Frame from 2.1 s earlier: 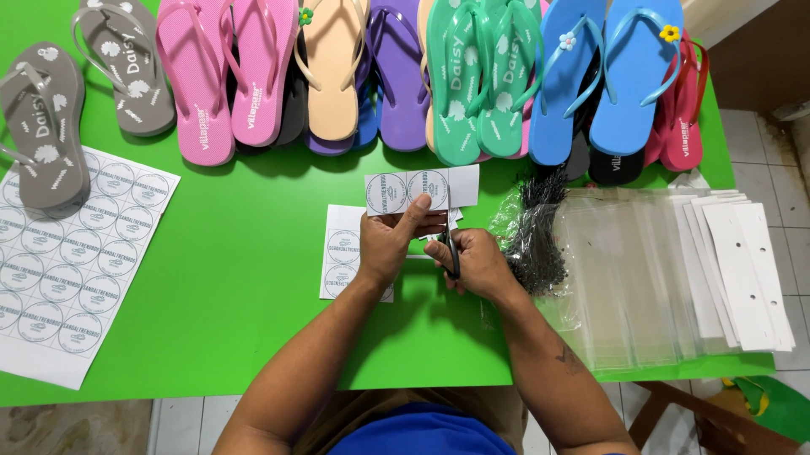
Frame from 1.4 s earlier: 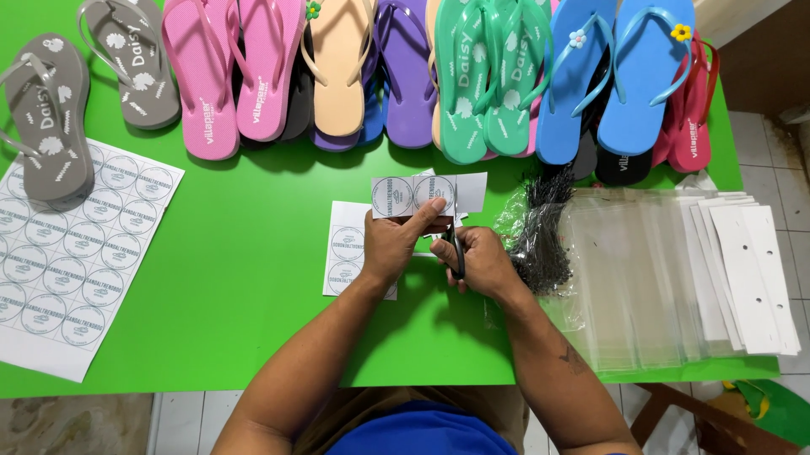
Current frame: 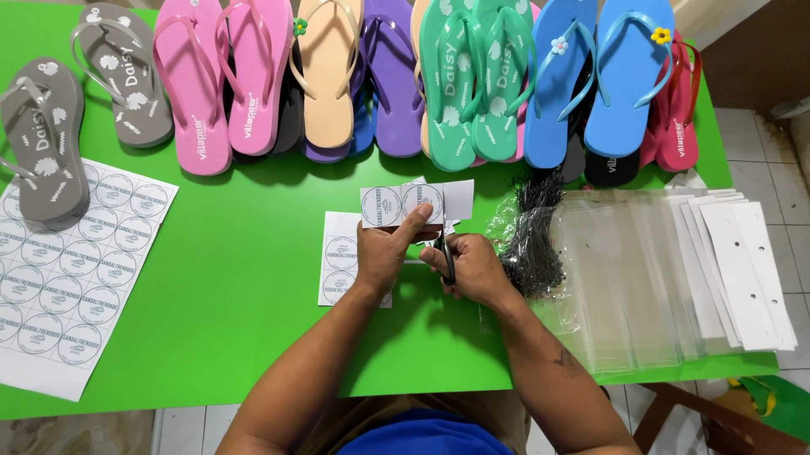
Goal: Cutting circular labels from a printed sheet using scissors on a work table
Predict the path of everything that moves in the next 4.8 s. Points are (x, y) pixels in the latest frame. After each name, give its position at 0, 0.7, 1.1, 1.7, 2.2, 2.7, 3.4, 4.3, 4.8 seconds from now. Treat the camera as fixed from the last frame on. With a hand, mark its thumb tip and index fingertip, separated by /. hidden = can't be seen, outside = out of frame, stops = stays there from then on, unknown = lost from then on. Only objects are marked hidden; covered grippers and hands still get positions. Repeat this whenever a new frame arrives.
black-handled scissors: (444, 241) (447, 241) (447, 241) (447, 240) (450, 240) (452, 239) (451, 238) (498, 220) (514, 212)
paper strip with two round labels: (414, 203) (417, 208) (417, 207) (417, 206) (420, 210) (421, 211) (420, 211) (425, 202) (431, 191)
left hand: (432, 209)/(428, 208) (435, 215)/(428, 210) (436, 214)/(430, 211) (433, 214)/(426, 209) (440, 219)/(430, 208) (439, 225)/(426, 211) (441, 221)/(429, 206) (434, 208)/(431, 204) (411, 194)/(408, 202)
right hand: (419, 248)/(435, 271) (421, 246)/(435, 269) (420, 246)/(436, 269) (420, 247)/(435, 269) (423, 243)/(437, 266) (425, 242)/(439, 266) (425, 244)/(439, 267) (456, 218)/(480, 199) (481, 207)/(492, 195)

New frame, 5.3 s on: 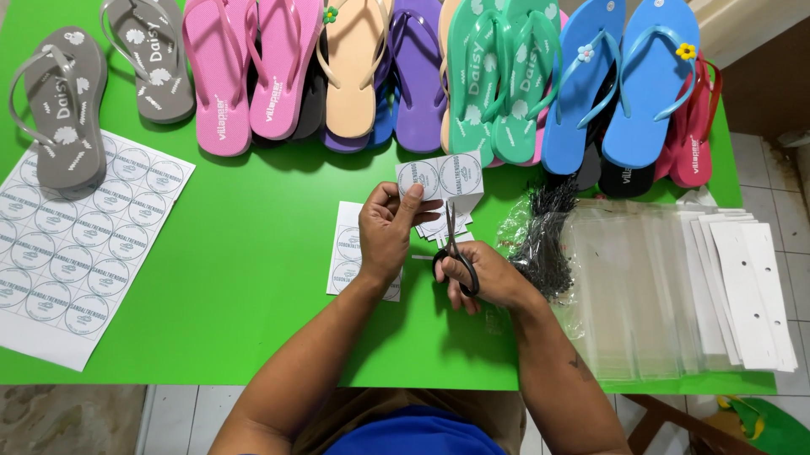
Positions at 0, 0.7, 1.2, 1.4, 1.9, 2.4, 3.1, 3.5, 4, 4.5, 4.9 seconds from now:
paper strip with two round labels: (439, 177) (459, 196) (459, 197) (459, 196) (458, 195) (456, 194) (456, 193) (456, 193) (447, 198) stops
left hand: (419, 187)/(418, 198) (437, 202)/(430, 214) (438, 202)/(430, 214) (438, 202)/(430, 214) (438, 201)/(430, 213) (438, 200)/(430, 213) (437, 200)/(429, 211) (434, 198)/(430, 207) stops

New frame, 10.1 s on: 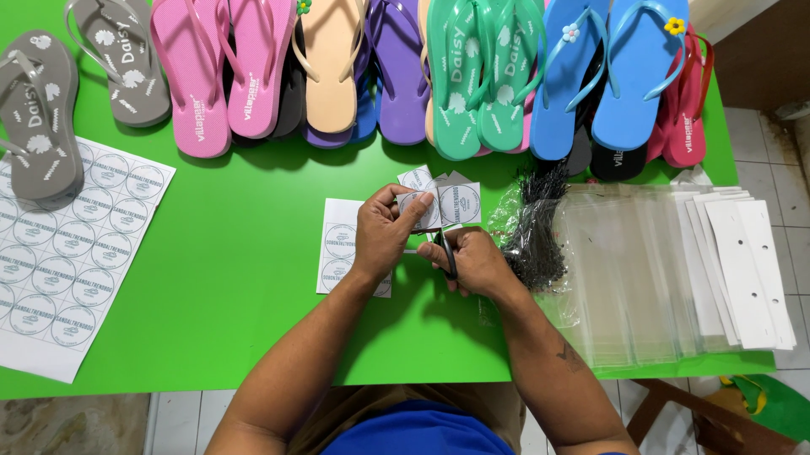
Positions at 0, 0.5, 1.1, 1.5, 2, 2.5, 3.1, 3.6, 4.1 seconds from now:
black-handled scissors: (443, 236) (440, 235) (507, 199) (514, 199) (514, 200) (495, 208) (506, 207) (505, 209) (493, 214)
paper sheet with four round labels: (342, 246) (342, 246) (342, 246) (342, 246) (356, 244) (376, 212) (430, 188) (444, 170) (431, 182)
left hand: (431, 197)/(424, 198) (425, 194)/(419, 197) (434, 200)/(428, 191) (369, 165)/(365, 160) (351, 237)/(324, 204) (378, 187)/(367, 181) (405, 194)/(391, 188) (443, 208)/(434, 212) (436, 199)/(429, 211)
right hand: (417, 246)/(437, 267) (416, 242)/(437, 269) (524, 194)/(469, 215) (511, 193)/(472, 186) (514, 200)/(477, 183) (462, 214)/(460, 189) (464, 205)/(495, 186) (464, 201)/(495, 185) (452, 210)/(482, 184)

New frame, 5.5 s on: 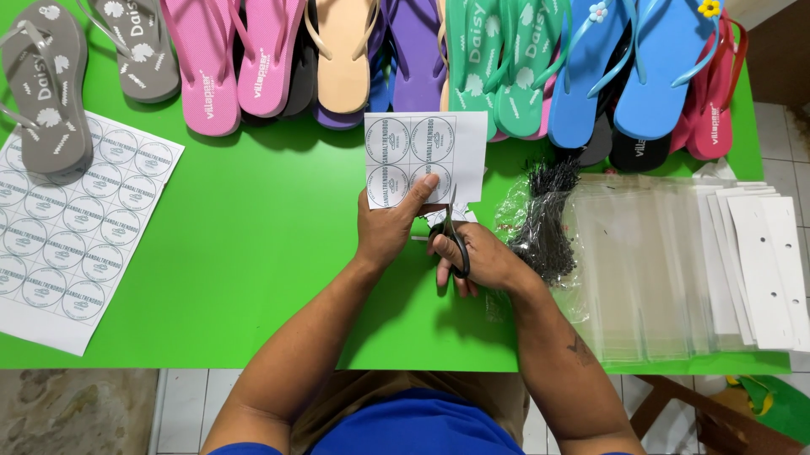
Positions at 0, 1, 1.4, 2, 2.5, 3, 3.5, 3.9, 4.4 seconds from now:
right hand: (423, 230)/(436, 279) (426, 229)/(434, 259) stops

